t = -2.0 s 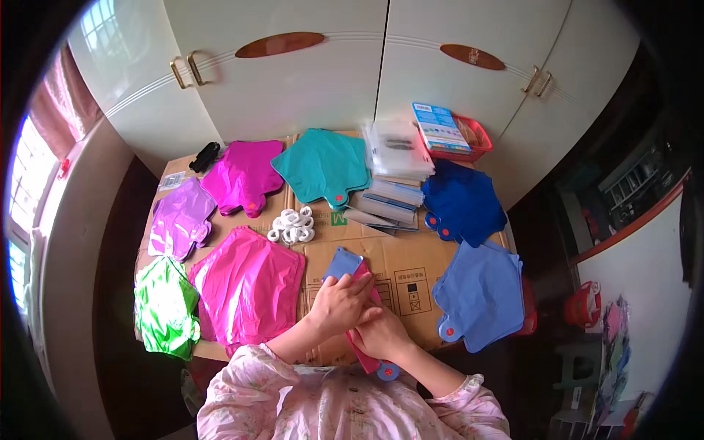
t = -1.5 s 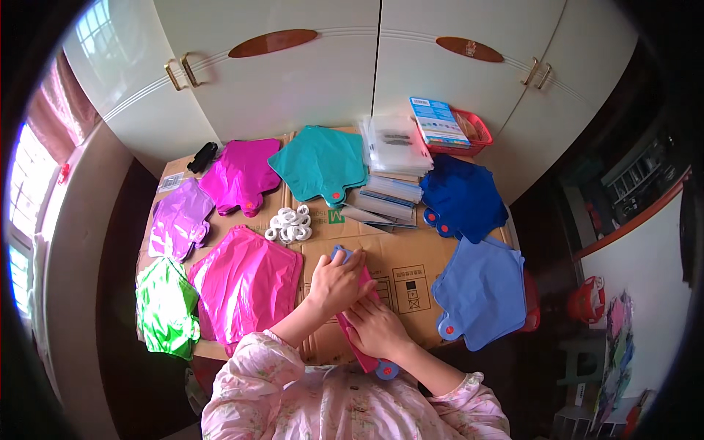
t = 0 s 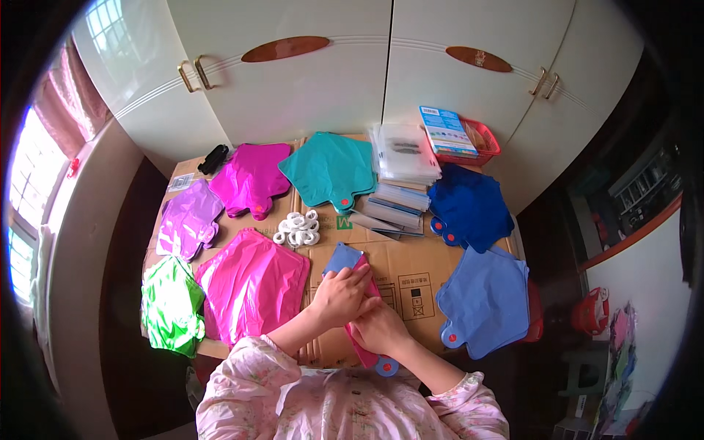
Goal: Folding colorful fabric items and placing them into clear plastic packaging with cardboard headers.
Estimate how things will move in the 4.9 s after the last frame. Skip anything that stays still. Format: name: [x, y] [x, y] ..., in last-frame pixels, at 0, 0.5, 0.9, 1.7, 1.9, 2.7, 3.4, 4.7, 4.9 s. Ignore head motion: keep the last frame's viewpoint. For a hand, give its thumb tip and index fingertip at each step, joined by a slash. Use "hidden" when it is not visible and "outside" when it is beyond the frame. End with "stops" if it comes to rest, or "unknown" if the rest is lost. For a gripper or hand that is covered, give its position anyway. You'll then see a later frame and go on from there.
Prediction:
pink and blue foil balloon bundle: [361, 302] [364, 300] [357, 295] [355, 292] [356, 293] [354, 288] [366, 319] [368, 329] [369, 329]
left hand: [376, 302]/[369, 272] [369, 278]/[360, 250] [336, 272]/[318, 245] [336, 299]/[325, 297] [337, 298]/[326, 295] [341, 300]/[335, 293] [338, 313]/[345, 302] [341, 342]/[350, 322] [343, 355]/[355, 329]
right hand: [352, 326]/[350, 312] [351, 323]/[342, 303] [352, 324]/[342, 301] [349, 321]/[348, 308] [354, 327]/[351, 312] [350, 320]/[346, 305] [375, 295]/[373, 291] [382, 313]/[364, 303] [384, 317]/[365, 301]

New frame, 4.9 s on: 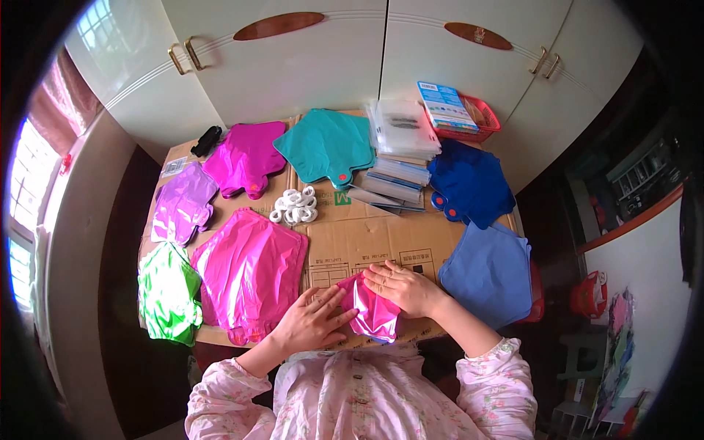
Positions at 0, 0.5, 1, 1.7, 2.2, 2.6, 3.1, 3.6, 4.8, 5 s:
pink and blue foil balloon bundle: [370, 308] [371, 328] [366, 326] [360, 322] [363, 315] [365, 314] [370, 307] [373, 305] [371, 310] [370, 311]
left hand: [345, 336]/[356, 308] [345, 346]/[356, 332] [342, 335]/[340, 330] [337, 320]/[331, 327] [342, 315]/[335, 322] [344, 312]/[338, 319] [349, 294]/[348, 299] [344, 293]/[345, 286] [348, 311]/[355, 294] [347, 317]/[358, 297]
right hand: [385, 296]/[365, 280] [394, 347]/[375, 305] [379, 335]/[385, 327] [381, 320]/[376, 315] [388, 312]/[387, 305] [387, 307]/[387, 303] [387, 290]/[395, 301] [389, 280]/[388, 275] [379, 297]/[375, 285] [379, 297]/[375, 286]

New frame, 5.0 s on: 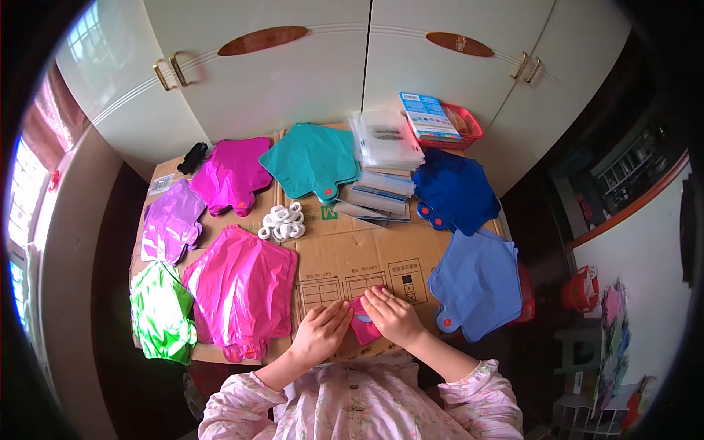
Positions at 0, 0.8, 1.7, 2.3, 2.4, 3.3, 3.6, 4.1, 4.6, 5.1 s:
pink and blue foil balloon bundle: [363, 322] [360, 320] [361, 320] [365, 332] [370, 344] [350, 300] stops
cardboard backing card with blue flap: hidden hidden [355, 211] [354, 243] [354, 267] [355, 288] stops
left hand: [340, 329]/[350, 309] [342, 337]/[349, 311] [341, 236]/[343, 229] [329, 281]/[330, 276] [320, 302]/[324, 297] [348, 355]/[332, 316] [353, 355]/[340, 314] [351, 358]/[353, 318] [353, 361]/[355, 320] [356, 363]/[355, 322]
right hand: [370, 309]/[366, 297] [370, 322]/[365, 299] [372, 323]/[367, 301] [370, 359]/[365, 320] [381, 353]/[371, 334] [342, 297]/[345, 277] [341, 299]/[347, 272] [374, 310]/[341, 274] [359, 288]/[341, 264] [353, 295]/[342, 281]

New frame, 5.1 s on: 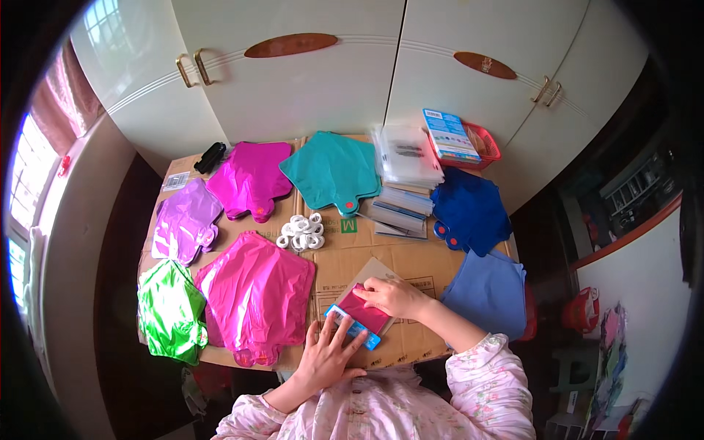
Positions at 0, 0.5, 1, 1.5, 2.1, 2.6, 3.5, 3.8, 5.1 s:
small white ribbon coil: hidden hidden [320, 241] [364, 282] hidden hidden hidden hidden hidden
left hand: [364, 372]/[366, 333] [365, 372]/[369, 332] [379, 366]/[377, 330] [377, 366]/[375, 332] [377, 366]/[374, 332] [375, 365]/[374, 331] [376, 364]/[374, 331] [375, 365]/[374, 332] [361, 340]/[369, 327]
right hand: [366, 307]/[356, 292] [351, 285]/[345, 276] [323, 249]/[326, 247] [375, 292]/[380, 277] [363, 296]/[359, 297] [357, 294]/[362, 293] [362, 283]/[362, 279] [357, 289]/[358, 283] [376, 211]/[363, 195]

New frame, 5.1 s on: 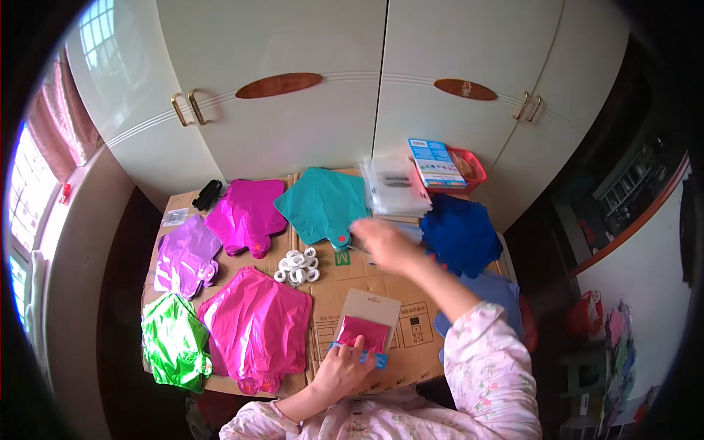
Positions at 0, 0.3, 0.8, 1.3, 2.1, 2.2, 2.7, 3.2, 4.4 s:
pink and blue foil balloon bundle: [363, 334] [365, 334] [363, 335] [364, 333] [328, 352] [332, 354] [337, 361] [337, 361] [354, 350]
cardboard backing card with blue flap: [365, 326] [367, 324] [365, 325] [368, 324] [334, 341] [338, 344] [341, 351] [341, 352] [358, 342]
clear plastic packaging bag: hidden [395, 184] [395, 187] [399, 177] [401, 305] [401, 304] [400, 311] [402, 311] [379, 318]
left hand: [360, 366]/[367, 353] [360, 365]/[370, 353] [360, 366]/[369, 353] [366, 363]/[369, 354] [327, 378]/[327, 368] [328, 381]/[330, 370] [338, 388]/[335, 382] [333, 391]/[336, 385] [352, 379]/[356, 374]
right hand: [369, 243]/[355, 229] [405, 208]/[398, 199] [403, 203]/[413, 205] [417, 187]/[419, 187] [374, 336]/[378, 315] [389, 332]/[388, 314] [391, 332]/[391, 323] [389, 333]/[390, 327] [358, 333]/[358, 331]

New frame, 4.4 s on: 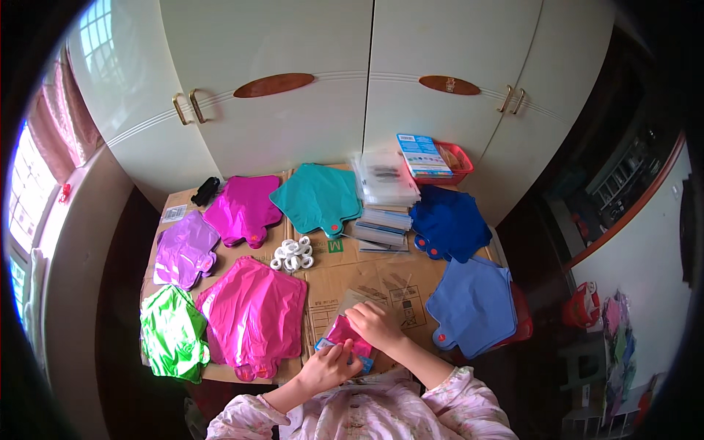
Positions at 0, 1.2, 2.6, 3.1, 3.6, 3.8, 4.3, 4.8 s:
pink and blue foil balloon bundle: [349, 335] [353, 315] [355, 304] [348, 305] [348, 304] [344, 306] [338, 340] [341, 341]
cardboard backing card with blue flap: [352, 327] [357, 302] [359, 289] [349, 290] [351, 290] [349, 292] [352, 332] [353, 332]
clear plastic packaging bag: [372, 301] [362, 287] [359, 286] [349, 288] [352, 286] [352, 288] [354, 330] [356, 330]
left hand: [348, 365]/[352, 359] [350, 343]/[354, 332] [325, 324]/[327, 332] [334, 330]/[332, 327] [334, 331]/[334, 327] [332, 330]/[335, 325] [316, 353]/[321, 350] [318, 353]/[321, 346]
right hand: [352, 318]/[352, 315] [365, 340]/[354, 327] [377, 325]/[372, 321] [369, 324]/[376, 308] [361, 338]/[371, 317] [359, 346]/[371, 326] [396, 315]/[391, 314] [396, 317]/[391, 314]

